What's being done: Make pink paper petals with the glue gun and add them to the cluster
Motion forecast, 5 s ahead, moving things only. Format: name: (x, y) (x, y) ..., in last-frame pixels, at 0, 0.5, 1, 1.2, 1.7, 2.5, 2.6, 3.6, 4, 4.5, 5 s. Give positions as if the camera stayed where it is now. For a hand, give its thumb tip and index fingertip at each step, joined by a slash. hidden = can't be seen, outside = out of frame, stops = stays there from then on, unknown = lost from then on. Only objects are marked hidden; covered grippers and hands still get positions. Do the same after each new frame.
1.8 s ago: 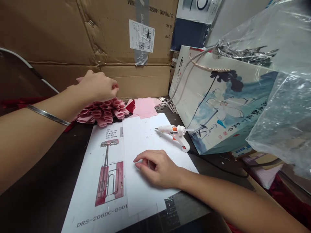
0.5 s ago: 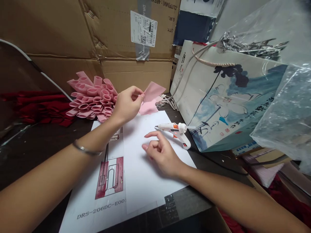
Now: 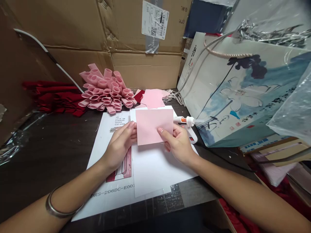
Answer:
pink rectangular sheet: (155, 126) (147, 126) (144, 127) (138, 126) (139, 134) (135, 137) (135, 137) (129, 134) (131, 136) (132, 137) (130, 136)
left hand: (139, 124)/(143, 130) (143, 130)/(141, 133) (150, 141)/(150, 144) (147, 137)/(147, 145) (149, 139)/(151, 141) (148, 140)/(147, 149) (147, 140)/(146, 149) (144, 136)/(142, 142) (146, 137)/(142, 147) (146, 139)/(144, 146) (146, 137)/(144, 139)
right hand: (158, 129)/(161, 134) (152, 138)/(152, 144) (154, 134)/(156, 142) (149, 140)/(149, 142) (151, 140)/(151, 142) (150, 139)/(151, 143) (149, 141)/(151, 145) (148, 140)/(150, 131) (149, 138)/(148, 139) (148, 140)/(150, 144) (156, 116)/(161, 96)

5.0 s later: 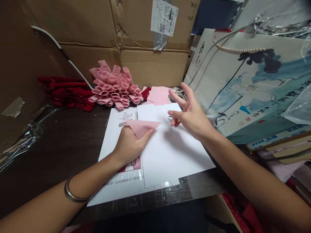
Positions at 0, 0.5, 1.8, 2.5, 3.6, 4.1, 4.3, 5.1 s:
pink rectangular sheet: (141, 127) (156, 131) (165, 119) (171, 112) (151, 134) (148, 141) (148, 142) (152, 140)
left hand: (155, 130)/(152, 133) (146, 136)/(155, 130) (148, 130)/(148, 125) (117, 107)/(122, 106) (149, 132)/(145, 125) (147, 138)/(149, 129) (149, 134)/(154, 138) (152, 143)/(155, 140)
right hand: (166, 109)/(171, 91) (161, 120)/(151, 117) (165, 123)/(161, 123) (170, 122)/(165, 118) (173, 133)/(159, 124) (153, 152)/(152, 149) (155, 152)/(151, 150) (159, 147)/(153, 138)

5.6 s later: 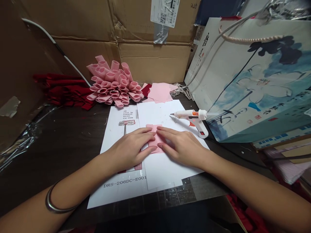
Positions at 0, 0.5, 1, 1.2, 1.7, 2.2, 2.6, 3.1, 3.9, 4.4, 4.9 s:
left hand: (155, 147)/(156, 139) (155, 147)/(155, 143) (155, 148)/(158, 135) (154, 147)/(158, 135) (153, 147)/(157, 134) (153, 148)/(157, 135) (153, 148)/(157, 136) (152, 148)/(156, 135) (155, 148)/(154, 128) stops
right hand: (162, 144)/(156, 132) (164, 141)/(156, 130) (164, 142)/(155, 131) (164, 143)/(156, 132) (164, 145)/(158, 130) (164, 141)/(160, 126) (173, 133)/(166, 130) (165, 143)/(158, 135) (178, 128)/(168, 121) (165, 141)/(158, 133) (164, 143)/(158, 134)

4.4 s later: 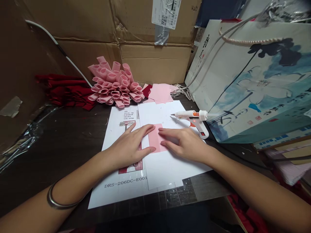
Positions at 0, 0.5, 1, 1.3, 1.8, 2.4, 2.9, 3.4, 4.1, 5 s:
left hand: (156, 148)/(155, 128) (156, 147)/(155, 128) (155, 147)/(157, 128) (154, 151)/(156, 128) (153, 144)/(155, 128) (156, 150)/(155, 128) (147, 142)/(151, 136) (144, 132)/(148, 122) (151, 137)/(153, 138) (156, 146)/(157, 138)
right hand: (165, 141)/(159, 133) (165, 143)/(158, 135) (153, 161)/(151, 143) (152, 170)/(154, 150) (155, 194)/(152, 163) (157, 151)/(147, 148) (157, 151)/(147, 147) (157, 151)/(148, 147) (154, 164)/(151, 151) (189, 124)/(188, 119)

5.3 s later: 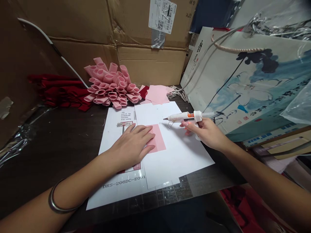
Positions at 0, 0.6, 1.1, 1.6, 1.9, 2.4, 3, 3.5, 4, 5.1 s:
white and orange hot glue gun: (190, 118) (178, 119) (176, 119) (175, 119) (175, 118) (175, 119) (188, 133) (191, 139) (189, 139) (187, 136)
right hand: (183, 123)/(181, 128) (174, 124)/(174, 127) (172, 124)/(171, 125) (172, 124)/(176, 129) (172, 124)/(174, 127) (172, 125)/(178, 130) (183, 139)/(183, 143) (188, 147)/(192, 152) (187, 148)/(190, 151) (186, 146)/(188, 148)

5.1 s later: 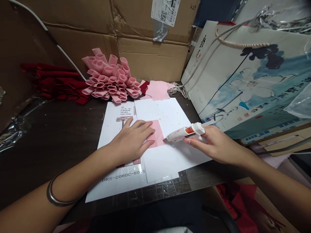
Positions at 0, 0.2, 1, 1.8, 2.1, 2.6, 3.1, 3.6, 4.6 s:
white and orange hot glue gun: (189, 131) (188, 131) (175, 124) (185, 108) stops
left hand: (154, 140)/(154, 134) (153, 140)/(154, 134) (154, 140)/(153, 129) (154, 141)/(153, 128) (153, 141)/(152, 130) (153, 141)/(153, 129) (152, 142)/(151, 133) (148, 137)/(150, 135) (146, 137)/(146, 135)
right hand: (186, 141)/(188, 144) (186, 141)/(188, 144) (175, 133)/(175, 132) (179, 112)/(179, 117) (183, 128)/(188, 119) (164, 122)/(162, 132) (160, 133)/(153, 127) (157, 137)/(149, 126) (155, 140)/(149, 127)

